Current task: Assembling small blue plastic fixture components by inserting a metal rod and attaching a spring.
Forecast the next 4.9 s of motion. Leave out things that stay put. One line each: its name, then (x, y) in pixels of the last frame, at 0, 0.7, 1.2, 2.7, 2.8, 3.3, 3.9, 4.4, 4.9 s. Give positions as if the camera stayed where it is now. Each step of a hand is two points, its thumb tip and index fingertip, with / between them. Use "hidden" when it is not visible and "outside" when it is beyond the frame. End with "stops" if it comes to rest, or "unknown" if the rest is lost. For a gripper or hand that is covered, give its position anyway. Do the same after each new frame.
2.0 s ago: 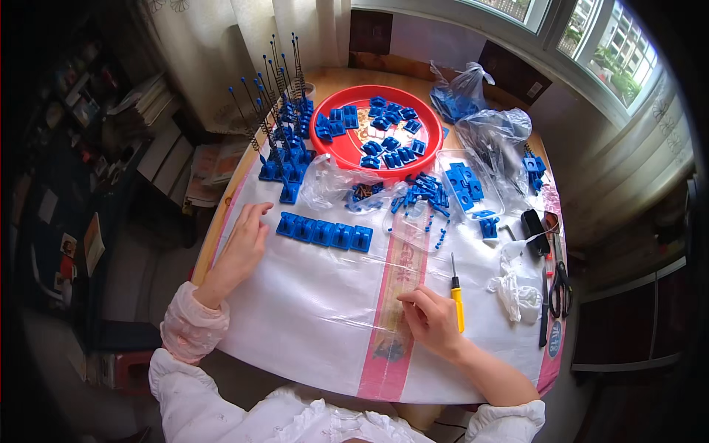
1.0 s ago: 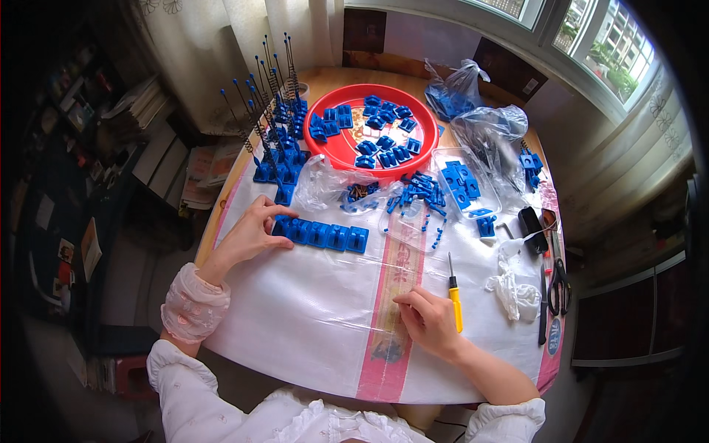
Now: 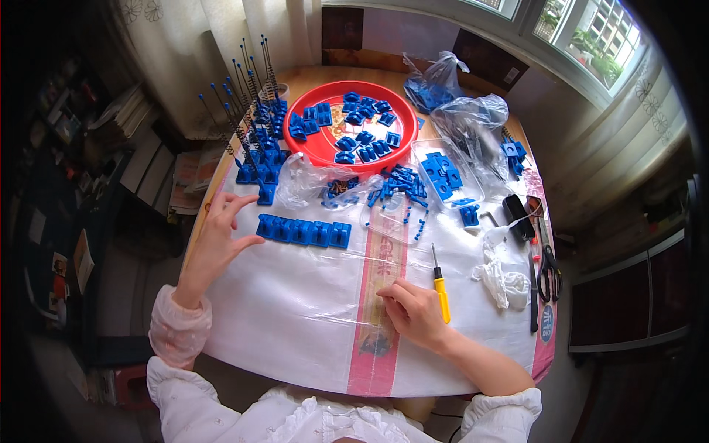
blue plastic fixture base: (340, 235) (339, 236) (387, 279) (384, 284) stops
left hand: (261, 242)/(258, 200) (340, 234)/(339, 224) (379, 275)/(381, 264) (382, 299)/(384, 262) (383, 298)/(384, 263) (380, 296)/(389, 279) (379, 298)/(390, 287) stops
right hand: (389, 298)/(385, 296) (387, 302)/(386, 298) (385, 297)/(402, 259) (383, 300)/(391, 268) (383, 300)/(391, 268) (387, 300)/(392, 280) stops

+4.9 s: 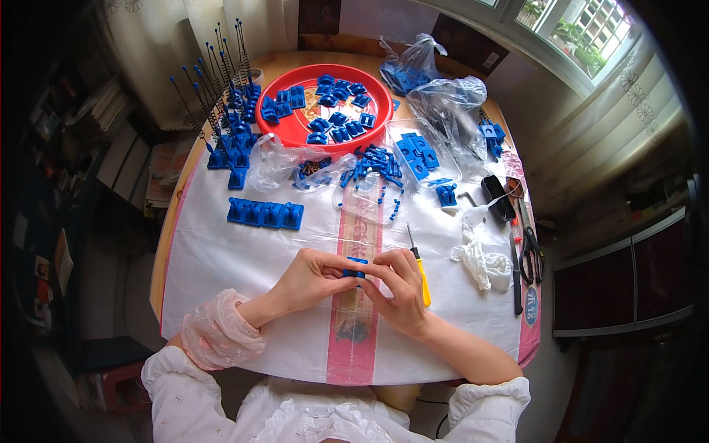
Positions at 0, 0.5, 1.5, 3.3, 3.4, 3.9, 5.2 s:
blue plastic fixture base: (354, 269) (354, 272) (329, 252) stops
yellow-handled screwdriver: (419, 266) (419, 266) (438, 263) (423, 242) stops
left hand: (355, 280)/(365, 268) (357, 281)/(364, 269) (332, 255)/(335, 240) (333, 247)/(332, 219) (335, 249)/(335, 221) (336, 251)/(338, 229) (338, 250)/(342, 230)
right hand: (365, 282)/(365, 266) (362, 281)/(363, 266) (441, 267)/(446, 263) (526, 228)/(526, 233) (517, 183)/(517, 183) (470, 146)/(476, 146) (537, 166)/(537, 171)

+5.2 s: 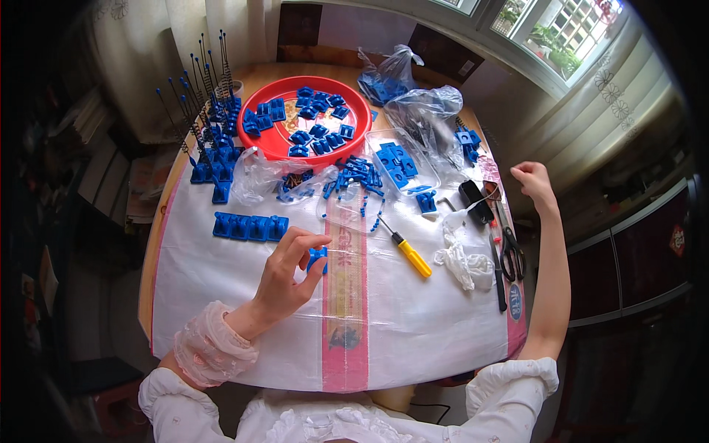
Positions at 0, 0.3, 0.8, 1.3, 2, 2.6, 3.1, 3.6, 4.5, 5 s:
yellow-handled screwdriver: (405, 248) (405, 248) (405, 248) (405, 248) (428, 260) (430, 269) (452, 267) stops
metal rod with black coil spring: (504, 150) (504, 174) (309, 244) (296, 236) (303, 241) (305, 241) (303, 240) (299, 236) (277, 225) (279, 225)
white glue bottle: (454, 221) (454, 221) (454, 221) (454, 221) (454, 221) (454, 221) (454, 221) (455, 221) (447, 242) (449, 246)
left hand: (324, 260)/(328, 241) (334, 275)/(338, 259) (315, 252)/(322, 240) (290, 234)/(297, 231) (299, 238)/(303, 237) (299, 237)/(304, 236) (298, 236)/(303, 236) (293, 232)/(299, 231) (265, 221)/(274, 221) (269, 221)/(277, 221)
right hand: (512, 169)/(513, 173) (506, 222)/(505, 225) (366, 277)/(367, 277) (461, 236)/(464, 233) (426, 265)/(433, 258) (427, 274)/(434, 268) (448, 267)/(459, 264) (450, 223)/(460, 217) (448, 242)/(443, 245) (452, 242)/(453, 249)

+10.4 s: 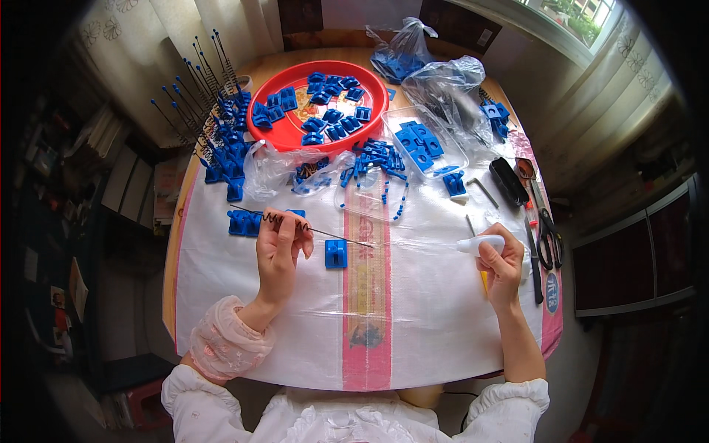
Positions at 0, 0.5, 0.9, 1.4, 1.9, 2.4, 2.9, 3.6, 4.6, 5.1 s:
white glue bottle: (482, 245) (482, 245) (482, 245) (481, 245) (481, 244) (481, 245) (481, 245) (482, 246) (483, 245) (489, 232)
right hand: (481, 242)/(480, 248) (481, 242)/(480, 247) (483, 240)/(481, 248) (481, 241)/(479, 247) (483, 240)/(480, 248) (483, 240)/(481, 248) (480, 243)/(480, 246) (483, 241)/(479, 248) (483, 241)/(481, 247) (500, 227)/(489, 231)

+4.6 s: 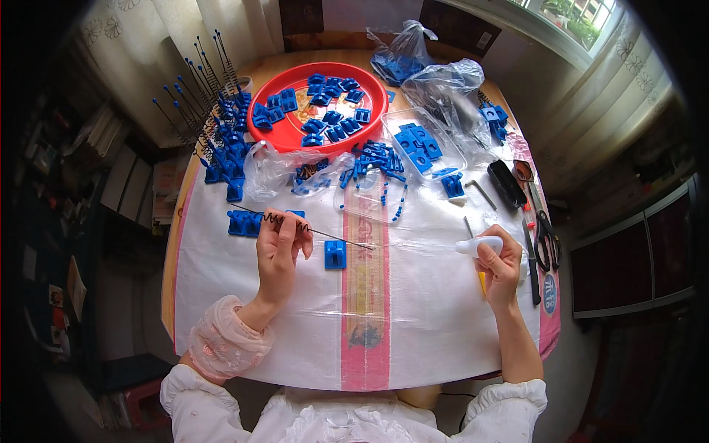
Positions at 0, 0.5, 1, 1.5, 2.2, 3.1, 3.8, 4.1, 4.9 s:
metal rod with black coil spring: (300, 227) (302, 227) (297, 228) (295, 235) (315, 176) (301, 174) stops
white glue bottle: (481, 246) (487, 233) (489, 224) (484, 230) (489, 234) (479, 244) stops
left hand: (288, 217)/(292, 224) (289, 219)/(292, 224) (291, 221)/(293, 228) (308, 238)/(299, 232) (321, 165)/(315, 171) (301, 161)/(301, 169) stops
right hand: (481, 242)/(479, 249) (498, 228)/(487, 232) (500, 227)/(487, 220) (481, 236)/(484, 224) (492, 232)/(490, 232) (479, 246)/(480, 240) stops

